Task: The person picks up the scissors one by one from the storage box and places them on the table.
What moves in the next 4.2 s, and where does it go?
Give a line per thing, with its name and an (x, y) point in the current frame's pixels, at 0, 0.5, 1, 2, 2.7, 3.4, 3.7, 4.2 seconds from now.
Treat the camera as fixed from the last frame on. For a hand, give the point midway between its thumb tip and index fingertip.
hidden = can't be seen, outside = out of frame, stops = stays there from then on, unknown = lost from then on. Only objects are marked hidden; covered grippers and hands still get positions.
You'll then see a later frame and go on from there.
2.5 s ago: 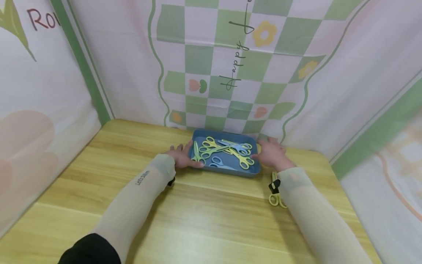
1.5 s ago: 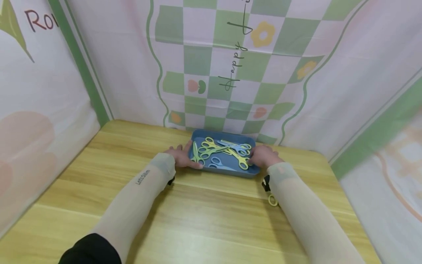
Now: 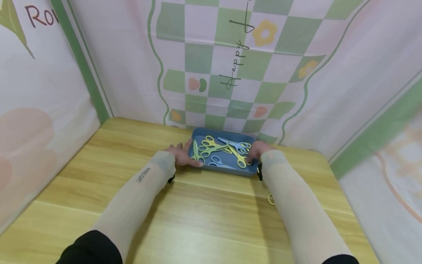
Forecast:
yellow scissors: (239, 158) (240, 158) (240, 159) (241, 159) (245, 160) (250, 157) (256, 154) (268, 162)
right hand: (259, 158) (257, 156) (258, 158) (261, 159) (266, 160) (273, 161) (277, 162) (286, 170)

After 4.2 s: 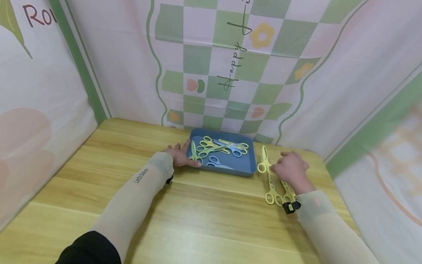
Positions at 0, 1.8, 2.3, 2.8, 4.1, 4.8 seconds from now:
yellow scissors: (265, 162) (259, 197) stops
right hand: (283, 170) (281, 191) unknown

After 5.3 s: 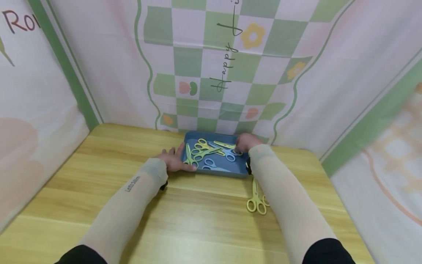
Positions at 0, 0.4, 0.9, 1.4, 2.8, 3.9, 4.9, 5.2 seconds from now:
blue scissors: (226, 152) (226, 152) (231, 152) (233, 152) (244, 160) (248, 184) (244, 203) (243, 200)
right hand: (245, 150) (248, 150) (252, 149) (253, 148) (271, 161) (271, 190) (267, 208) (263, 206)

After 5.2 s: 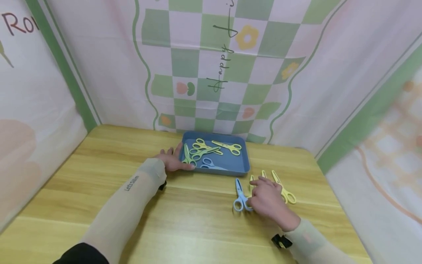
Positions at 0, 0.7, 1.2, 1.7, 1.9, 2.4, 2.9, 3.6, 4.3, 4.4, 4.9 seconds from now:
green scissors: (187, 156) (187, 156) (187, 156) (187, 156) (187, 156) (187, 156) (187, 156) (187, 156) (194, 153) stops
right hand: (261, 203) (258, 199) (261, 181) (256, 157) (252, 157) (248, 157) stops

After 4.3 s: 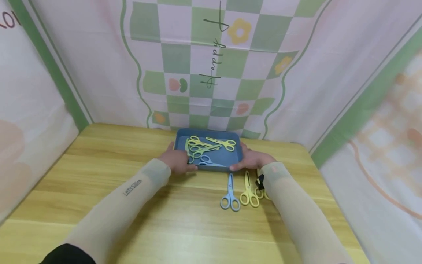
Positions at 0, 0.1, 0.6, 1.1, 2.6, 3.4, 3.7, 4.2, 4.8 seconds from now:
green scissors: (188, 150) (190, 150) (190, 152) (190, 152) (188, 153) (184, 146) (189, 146) (197, 162) (196, 202)
left hand: (201, 166) (204, 162) (192, 146) (192, 149) (189, 150) (183, 148) (187, 149) (193, 166) (191, 202)

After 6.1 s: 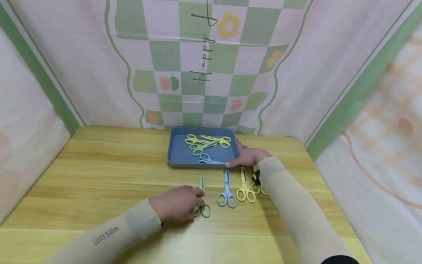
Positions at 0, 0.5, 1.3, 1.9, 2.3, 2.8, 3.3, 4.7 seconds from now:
green scissors: (202, 200) (206, 193) stops
left hand: (208, 211) (213, 203) (217, 201) (218, 199) (215, 171) (207, 129) (213, 142) (194, 140)

